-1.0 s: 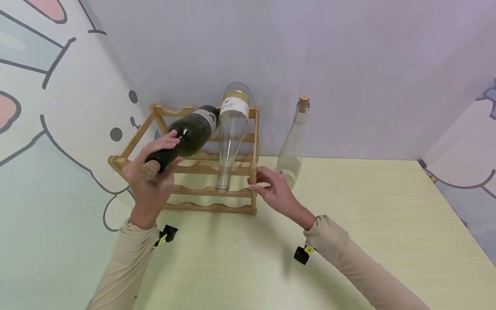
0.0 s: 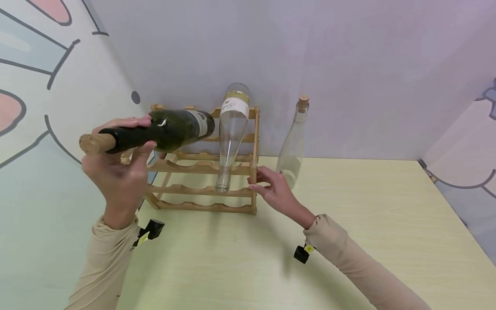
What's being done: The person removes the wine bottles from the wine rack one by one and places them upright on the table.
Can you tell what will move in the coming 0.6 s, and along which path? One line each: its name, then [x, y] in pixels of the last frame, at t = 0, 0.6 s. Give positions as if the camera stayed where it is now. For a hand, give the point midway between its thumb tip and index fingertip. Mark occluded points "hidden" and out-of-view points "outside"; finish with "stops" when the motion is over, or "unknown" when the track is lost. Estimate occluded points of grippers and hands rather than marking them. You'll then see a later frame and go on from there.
dark green wine bottle: [168, 130] [158, 128]
left hand: [142, 127] [125, 117]

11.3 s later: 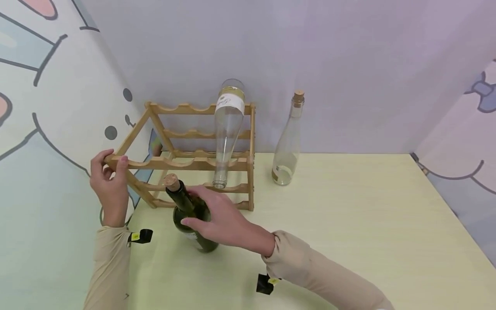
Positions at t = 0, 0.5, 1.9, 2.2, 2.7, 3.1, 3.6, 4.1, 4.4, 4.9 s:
dark green wine bottle: [193, 220] [193, 219] [208, 227] [220, 224] [235, 218] [240, 215] [249, 211] [262, 204] [269, 200] [278, 193]
right hand: [179, 207] [173, 203] [188, 209] [202, 208] [221, 201] [229, 199] [240, 194] [258, 186] [266, 180] [280, 174]

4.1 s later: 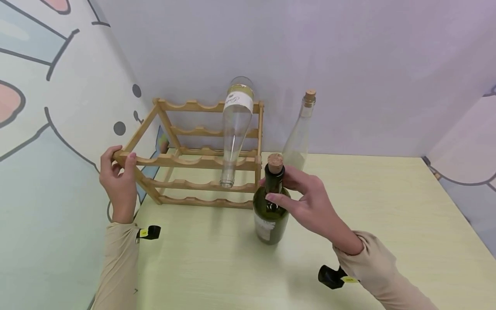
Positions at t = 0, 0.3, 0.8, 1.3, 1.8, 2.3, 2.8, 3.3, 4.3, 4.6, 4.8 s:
dark green wine bottle: [271, 206] [278, 202] [287, 194] [300, 187] [313, 181] [321, 174] [327, 166] [331, 157] [330, 147] stops
right hand: [267, 187] [276, 182] [290, 175] [304, 165] [319, 157] [329, 150] [337, 142] [341, 133] [339, 121] stops

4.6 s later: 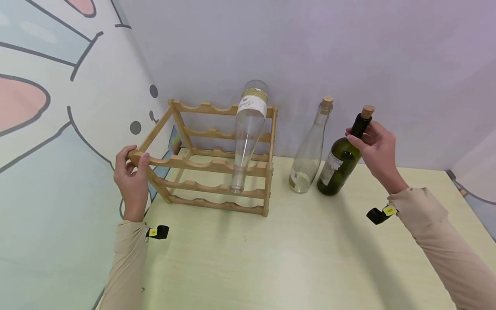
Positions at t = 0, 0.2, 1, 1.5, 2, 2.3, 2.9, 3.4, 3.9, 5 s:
left hand: [136, 149] [137, 149] [137, 149] [136, 149] [131, 150] [131, 148] [155, 147] [175, 153] [193, 155] [238, 170]
right hand: [354, 129] [355, 129] [356, 132] [363, 132] [370, 140] [362, 147] [339, 158] [322, 163] [300, 166] [265, 182]

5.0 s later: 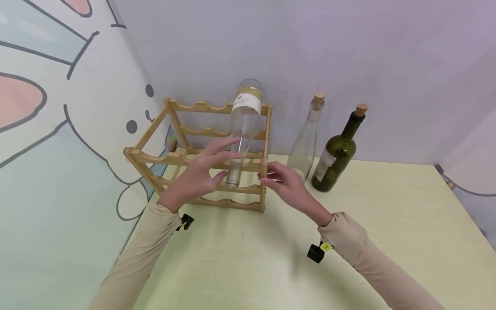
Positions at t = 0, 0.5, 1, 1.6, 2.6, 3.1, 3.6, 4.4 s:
clear uncorked bottle with white and gold label: [243, 128] [243, 128] [245, 129] [248, 129] [243, 123] [236, 125] [228, 128] [219, 135]
left hand: [234, 166] [243, 166] [245, 166] [250, 162] [245, 147] [236, 146] [221, 147] [200, 144]

